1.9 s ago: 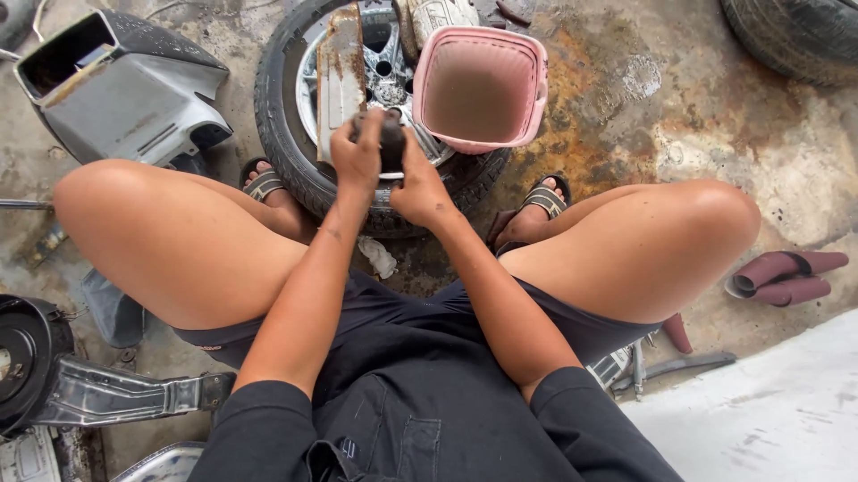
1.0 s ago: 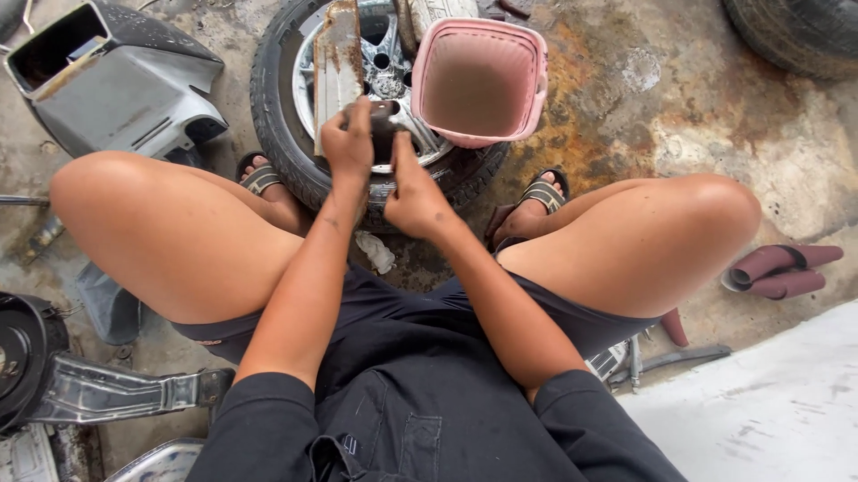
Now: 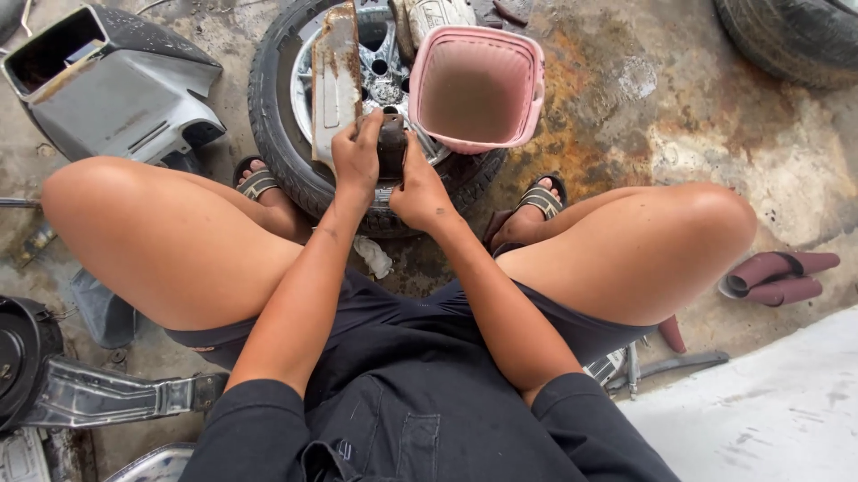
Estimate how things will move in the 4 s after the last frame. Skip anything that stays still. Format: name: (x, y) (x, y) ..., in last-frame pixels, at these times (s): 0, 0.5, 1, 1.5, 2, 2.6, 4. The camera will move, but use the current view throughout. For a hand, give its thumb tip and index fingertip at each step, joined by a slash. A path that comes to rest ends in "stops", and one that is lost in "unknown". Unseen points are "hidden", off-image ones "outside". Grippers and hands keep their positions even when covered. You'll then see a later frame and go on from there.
left hand: (381, 106)/(385, 123) (385, 105)/(388, 124) (385, 104)/(385, 122) (377, 99)/(386, 120) (358, 103)/(366, 128) (372, 103)/(382, 121) (370, 87)/(381, 111)
right hand: (403, 186)/(408, 130) (400, 184)/(407, 126) (398, 189)/(403, 133) (400, 195)/(403, 135) (392, 205)/(393, 140) (403, 190)/(405, 126) (397, 202)/(402, 125)

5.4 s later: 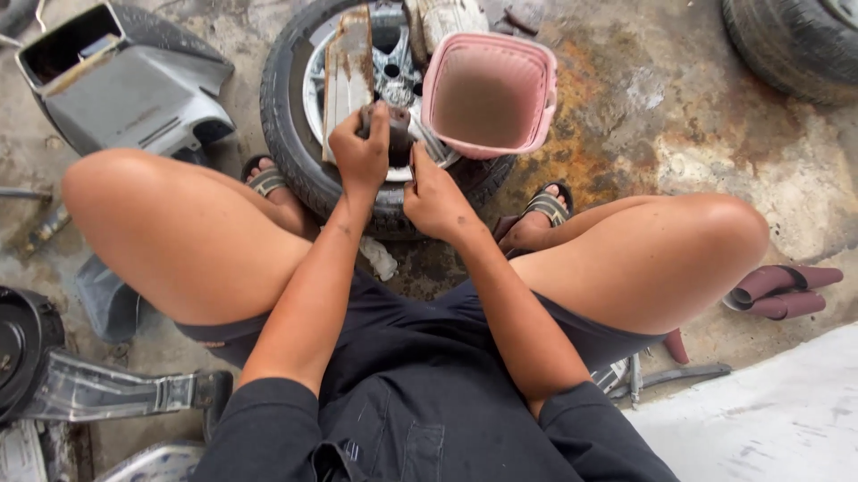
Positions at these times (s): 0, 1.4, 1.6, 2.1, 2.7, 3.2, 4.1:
left hand: (377, 100)/(385, 131) (380, 107)/(390, 130) (389, 109)/(393, 139) (386, 109)/(393, 126) (395, 111)/(396, 141) (395, 113)/(397, 137) (394, 106)/(403, 125)
right hand: (409, 187)/(413, 146) (420, 194)/(409, 162) (420, 192)/(420, 149) (420, 191)/(416, 153) (413, 193)/(420, 148) (413, 191)/(418, 144) (420, 184)/(414, 130)

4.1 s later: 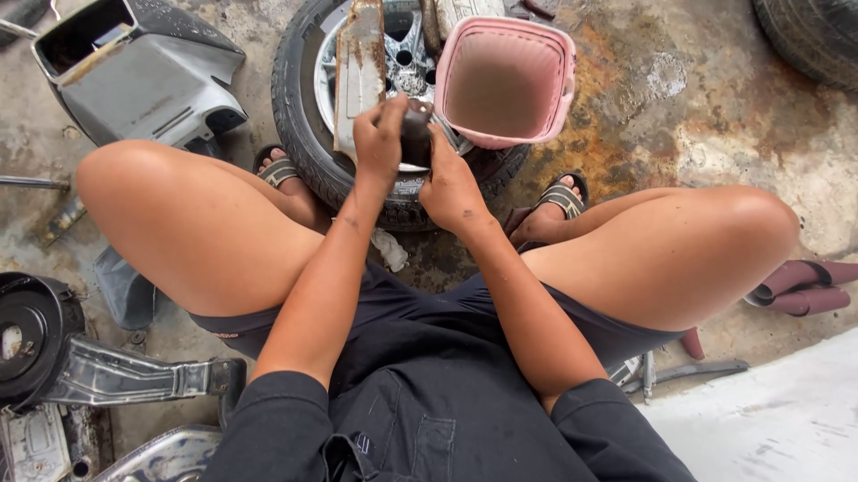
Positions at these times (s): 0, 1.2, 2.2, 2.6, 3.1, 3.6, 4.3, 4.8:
small dark rusty metal part: (414, 130) (402, 119) (379, 111) (377, 109) (376, 90) (394, 109) (392, 124) (388, 115)
folded maroon sandpaper piece: hidden (409, 163) (422, 127) hidden hidden hidden (410, 147) (409, 127)
left hand: (407, 91)/(415, 112) (376, 82)/(389, 122) (405, 124)/(386, 98) (407, 115)/(384, 101) (401, 86)/(385, 83) (413, 100)/(406, 104) (375, 91)/(396, 96) (367, 75)/(391, 93)
right hand: (432, 172)/(427, 117) (411, 209)/(424, 133) (508, 64)/(504, 89) (435, 44)/(422, 65) (408, 79)/(400, 83) (383, 168)/(426, 112) (386, 178)/(413, 115) (396, 172)/(410, 116)

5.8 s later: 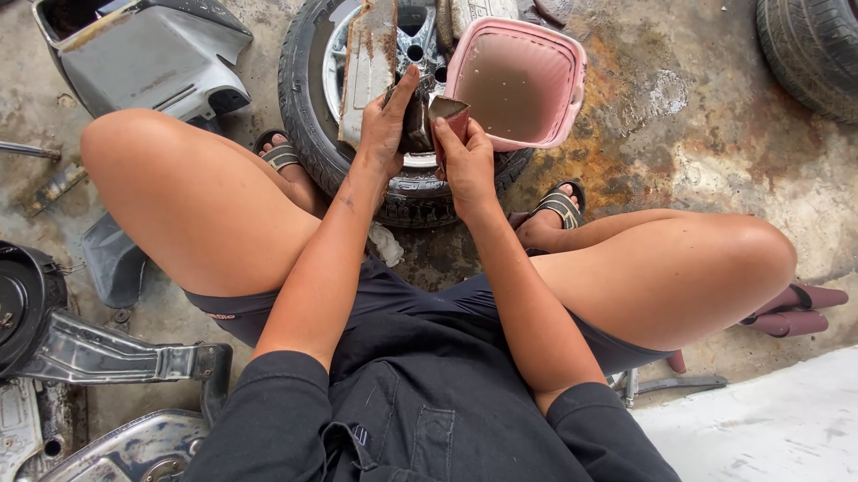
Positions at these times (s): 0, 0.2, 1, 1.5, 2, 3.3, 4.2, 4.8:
small dark rusty metal part: (413, 120) (414, 118) (414, 129) (416, 130) (414, 134) (419, 150) (418, 145) (415, 158)
folded maroon sandpaper piece: (449, 126) (449, 124) (444, 118) (445, 123) (442, 124) (448, 106) (446, 109) (439, 134)
left hand: (413, 73)/(416, 97) (409, 72)/(413, 98) (415, 78)/(423, 111) (421, 83)/(428, 109) (420, 87)/(430, 107) (424, 100)/(427, 131) (416, 94)/(426, 126) (424, 97)/(430, 134)
right hand: (444, 122)/(440, 123) (441, 120)/(437, 126) (434, 119)/(429, 129) (433, 120)/(432, 136) (427, 124)/(428, 130) (433, 110)/(444, 142) (434, 113)/(437, 143) (418, 136)/(446, 179)

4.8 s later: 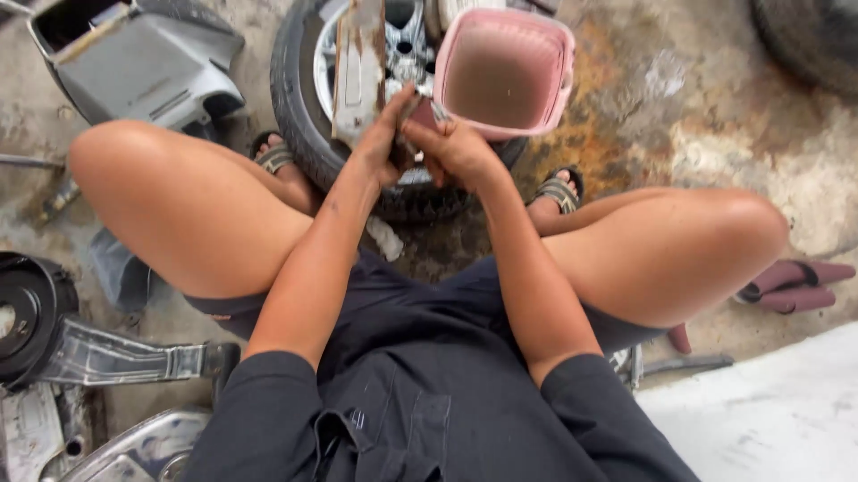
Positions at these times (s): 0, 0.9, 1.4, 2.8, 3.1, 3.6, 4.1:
small dark rusty metal part: (402, 145) (416, 197) (405, 218) (401, 147) (410, 150) (409, 155) (418, 154)
folded maroon sandpaper piece: (424, 118) (435, 174) (420, 204) (417, 129) (428, 119) stops
left hand: (406, 81)/(417, 119) (411, 164)/(411, 179) (408, 174)/(416, 187) (400, 111)/(400, 122) (407, 119)/(405, 130) (408, 122)/(402, 131) (419, 126)/(414, 130)
right hand: (402, 121)/(434, 163) (430, 168)/(432, 204) (404, 208)/(411, 235) (398, 128)/(412, 166) (408, 115)/(421, 152) (408, 118)/(422, 156) (414, 120)/(430, 158)

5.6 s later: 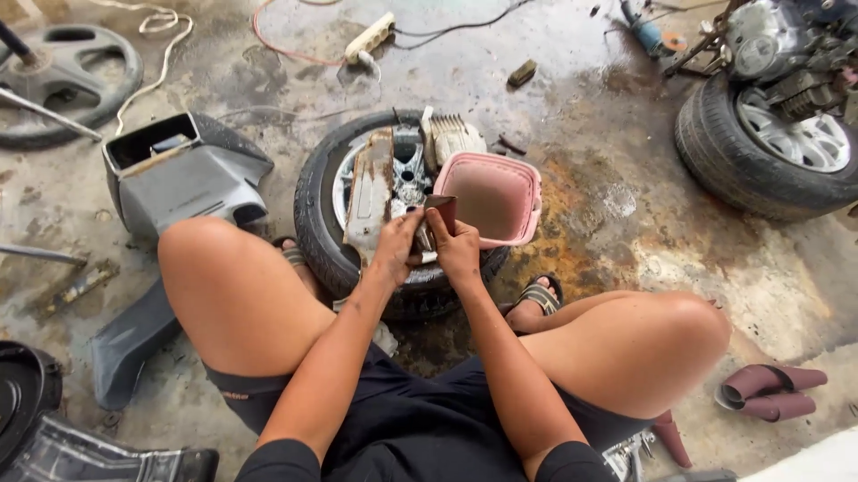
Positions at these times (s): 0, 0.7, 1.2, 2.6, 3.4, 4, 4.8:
left hand: (422, 206)/(421, 218) (417, 200)/(415, 211) (419, 197)/(418, 210) (412, 189)/(413, 199) (420, 196)/(419, 209) (417, 209)/(420, 222) (415, 211)/(412, 216)

